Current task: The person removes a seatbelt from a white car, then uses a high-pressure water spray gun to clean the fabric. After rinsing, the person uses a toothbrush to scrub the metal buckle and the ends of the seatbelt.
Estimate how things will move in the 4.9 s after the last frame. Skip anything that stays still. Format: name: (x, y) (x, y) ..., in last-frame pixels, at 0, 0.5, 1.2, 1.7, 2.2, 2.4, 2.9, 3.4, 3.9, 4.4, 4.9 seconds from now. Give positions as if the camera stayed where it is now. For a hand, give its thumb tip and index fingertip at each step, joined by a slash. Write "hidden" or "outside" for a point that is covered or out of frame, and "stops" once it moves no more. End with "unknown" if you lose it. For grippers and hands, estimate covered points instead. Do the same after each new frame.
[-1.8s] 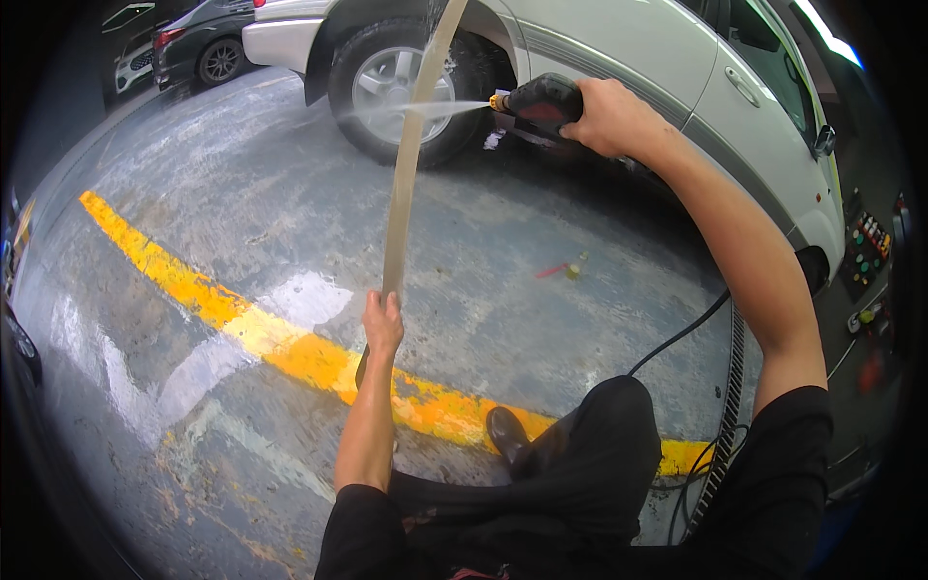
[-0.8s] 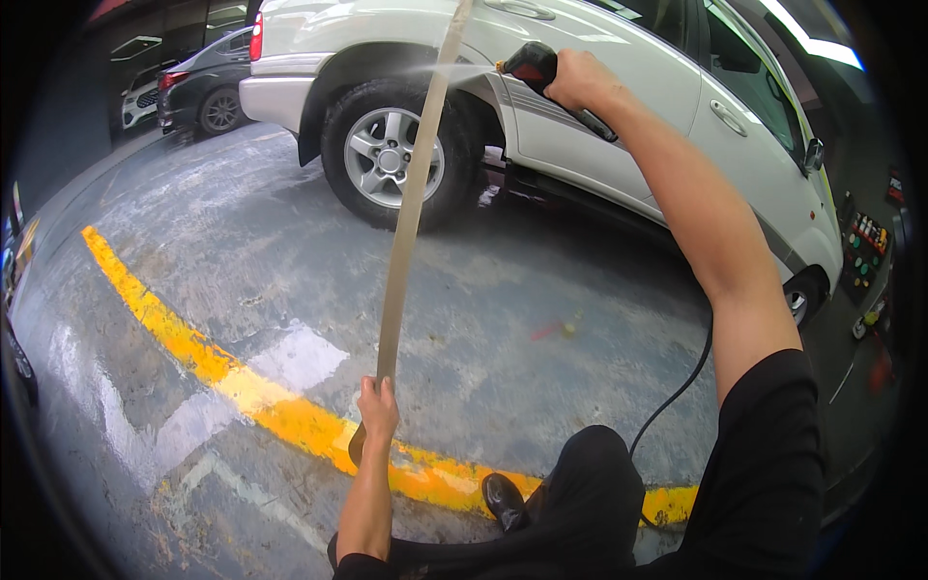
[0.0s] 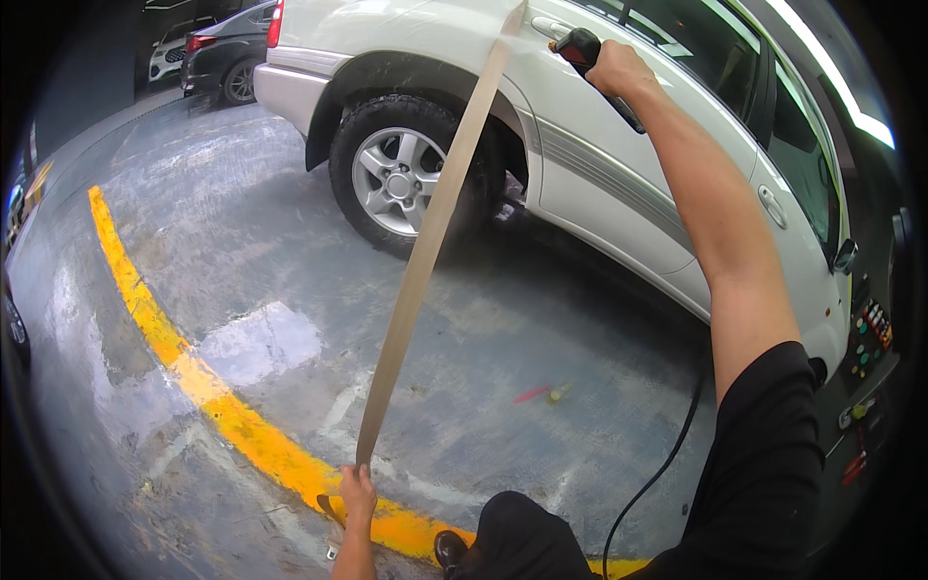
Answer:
beige seatbelt: (423, 258) (435, 248) (421, 282) (399, 321) (383, 363) (366, 365) (379, 379) (381, 403) (348, 430) (372, 451) (370, 469)
black pressure washer spray gun: (580, 51) (581, 15) (560, 90) (526, 243) (479, 402) (449, 448) (449, 455) (452, 464) (435, 477) (438, 477) (431, 487)
left hand: (364, 467)/(359, 469) (370, 483)/(366, 485) (376, 464)/(371, 468) (378, 441)/(371, 444) (372, 439)/(366, 441) (366, 428)/(361, 431) (370, 431)/(369, 434) (366, 471)/(354, 464) (328, 481)/(313, 477) (372, 501)/(354, 493) (375, 510)/(367, 497)
right hand: (602, 73)/(603, 63) (597, 31)/(599, 25) (585, 113)/(588, 102) (560, 273)/(564, 251) (519, 426)/(518, 401) (494, 468)/(491, 450) (487, 473)/(483, 460) (482, 484)/(481, 467) (463, 492)/(459, 479) (459, 493)/(459, 475) (434, 511)/(455, 490)

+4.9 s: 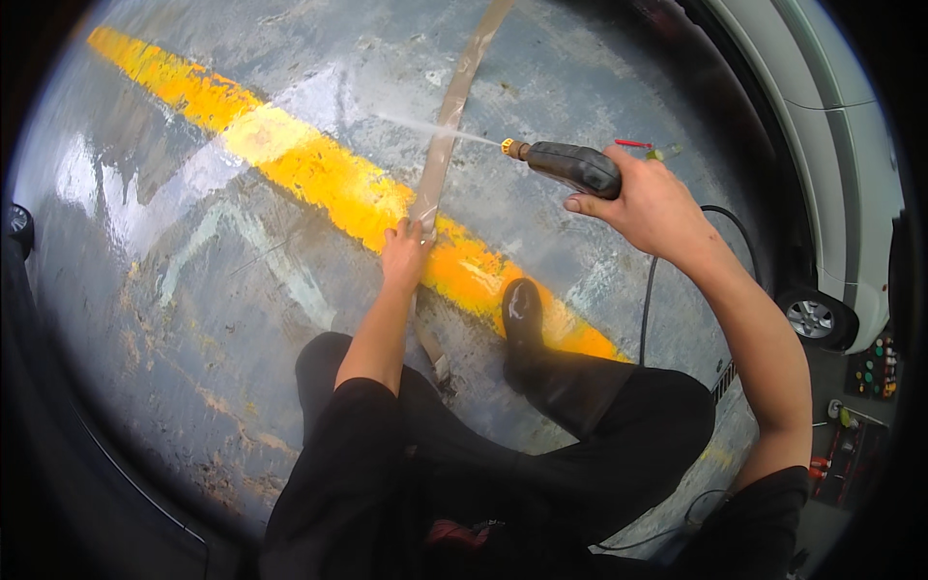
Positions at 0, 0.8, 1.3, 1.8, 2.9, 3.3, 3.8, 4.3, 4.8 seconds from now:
beige seatbelt: (432, 181) (432, 183) (435, 175) (425, 170) (433, 170) (433, 167) (448, 152) (454, 143) (449, 144)
black pressure washer spray gun: (573, 167) (523, 218) (525, 198) (521, 154) (515, 117) (511, 127) (543, 77) (545, 117) (561, 88)
left hand: (429, 243)/(420, 223) (428, 243)/(423, 220) (439, 241)/(433, 230) (432, 233)/(431, 196) (429, 253)/(436, 219) stops
right hand: (574, 209)/(607, 184) (537, 248)/(567, 220) (540, 229)/(567, 207) (534, 185)/(559, 169) (521, 148)/(548, 132) (522, 157)/(543, 142) (550, 106)/(574, 95) (557, 148)/(581, 135) (572, 120)/(596, 110)

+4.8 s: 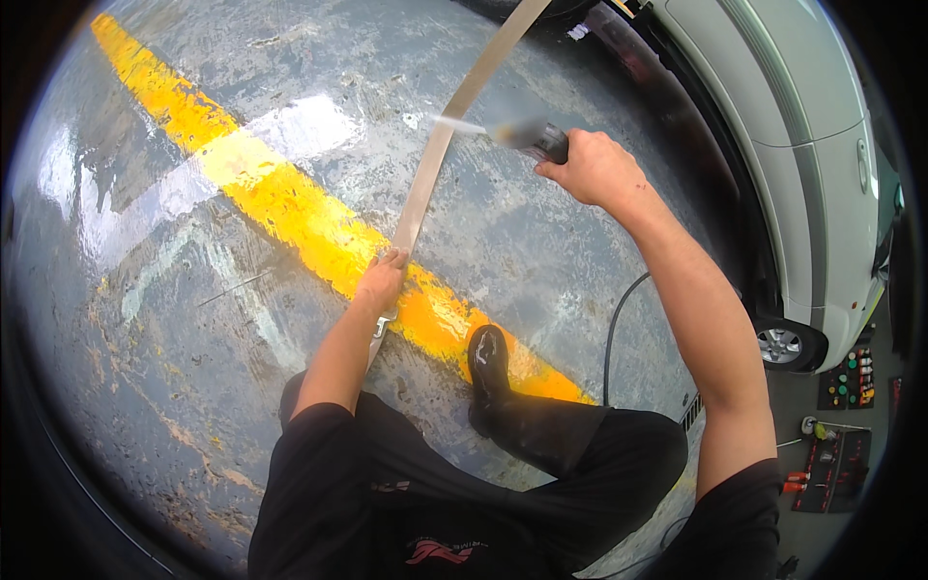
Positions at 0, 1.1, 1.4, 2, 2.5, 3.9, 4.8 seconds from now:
beige seatbelt: (422, 188) (420, 188) (426, 174) (424, 192) (395, 262) (435, 219) (414, 227)
black pressure washer spray gun: (538, 141) (509, 186) (556, 126) (536, 166) (500, 265) (494, 315) (494, 315)
left hand: (396, 281)/(404, 263) (396, 282)/(404, 266) (395, 283)/(405, 265) (399, 281)/(409, 262) (372, 315)/(350, 308) (427, 253)/(427, 240) (391, 346)/(397, 323)
right hand: (547, 173)/(570, 162) (524, 215)/(547, 203) (560, 158)/(585, 149) (543, 198)/(569, 182) (526, 284)/(525, 267) (420, 288)/(422, 289) (407, 245)/(398, 242)

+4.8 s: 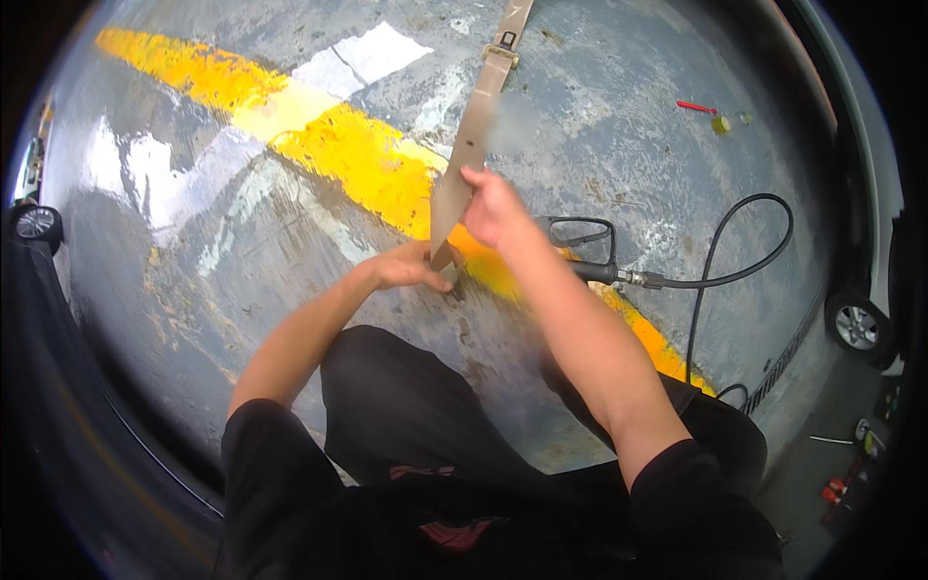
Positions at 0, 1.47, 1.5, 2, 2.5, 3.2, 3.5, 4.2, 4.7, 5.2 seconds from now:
beige seatbelt: (468, 145) (440, 180) (433, 184) (417, 194) (419, 194) (411, 192) (412, 191) (409, 186) stops
black pressure washer spray gun: (570, 254) (558, 182) (562, 183) (518, 357) (461, 448) (394, 411) (393, 362) (377, 331) (368, 324) (378, 287)
left hand: (446, 288)/(456, 258) (370, 328)/(354, 298) (371, 331)/(355, 299) (373, 311)/(352, 293) (382, 305)/(361, 286) stops
right hand: (461, 167)/(451, 164) (573, 224)/(566, 179) (581, 219)/(574, 170) (520, 406)/(538, 330) (450, 495)/(497, 448) (397, 451)/(442, 419) (400, 396)/(449, 367) (395, 364)/(445, 328) (386, 355)/(431, 322) (398, 316)/(447, 286)

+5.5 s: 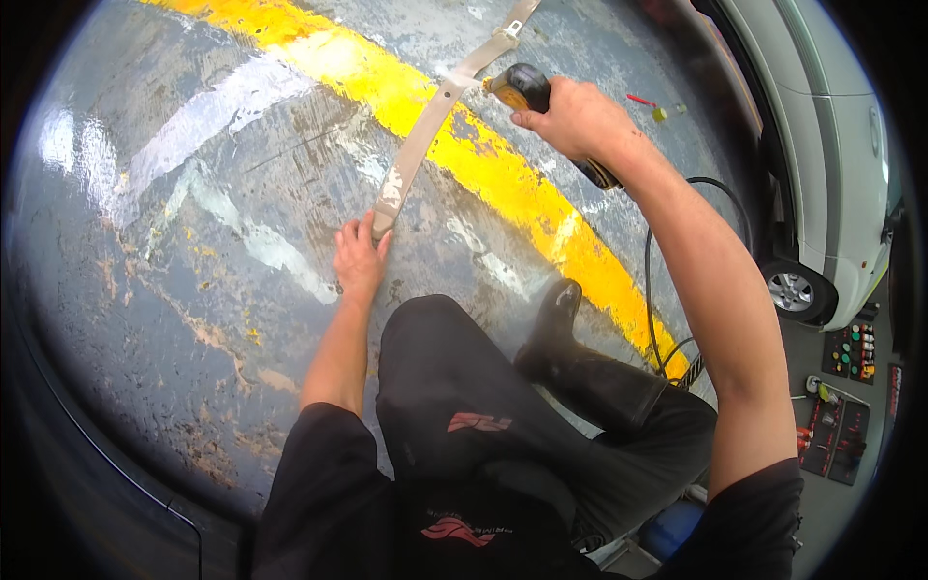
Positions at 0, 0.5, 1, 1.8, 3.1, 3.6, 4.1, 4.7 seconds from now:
beige seatbelt: (436, 113) (435, 112) (441, 102) (430, 121) (423, 112) (421, 112) (418, 111) (408, 112)
black pressure washer spray gun: (523, 88) (514, 96) (569, 42) (564, 179) (528, 288) (525, 288) (530, 284) (523, 221)
left hand: (388, 235)/(370, 213) (386, 235)/(369, 213) (386, 236)/(369, 215) (383, 231)/(363, 213) (365, 222)/(372, 228) (361, 226)/(370, 229) (358, 227)/(373, 229) (369, 224)/(367, 225)
right hand: (520, 119)/(555, 105) (515, 128)/(544, 112) (559, 72)/(593, 69) (574, 207)/(583, 176) (547, 303)/(559, 272) (546, 300)/(556, 264) (545, 299)/(558, 268) (541, 237)/(531, 190)

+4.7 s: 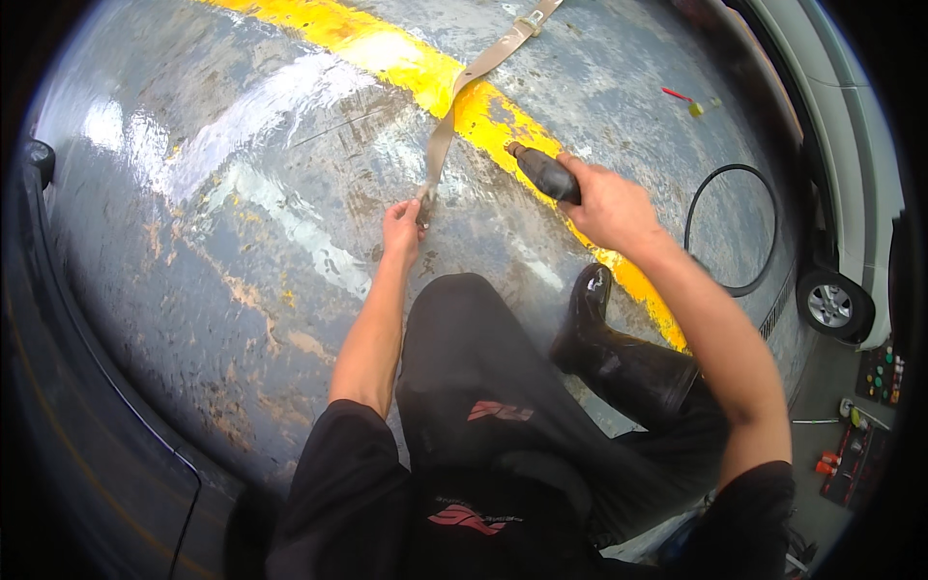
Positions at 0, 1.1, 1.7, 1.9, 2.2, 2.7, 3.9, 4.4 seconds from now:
beige seatbelt: (455, 99) (525, 110) (537, 129) (543, 200) (537, 179) (501, 133) (516, 122) (517, 120)
black pressure washer spray gun: (548, 174) (571, 249) (571, 249) (571, 249) (571, 249) (506, 245) (498, 194) (486, 187)
left hand: (415, 200)/(414, 202) (478, 221)/(455, 218) (491, 229)/(481, 243) (474, 238)/(449, 251) (426, 205)/(428, 216) (392, 215)/(384, 196) (436, 205)/(422, 196) (434, 206)/(420, 196)
right hand: (573, 206)/(565, 162) (491, 222)/(485, 195) (491, 246)/(494, 221) (546, 207)/(546, 191) (567, 180)/(566, 147) (521, 283)/(510, 250) (565, 241)/(582, 218) (555, 234)/(570, 213)

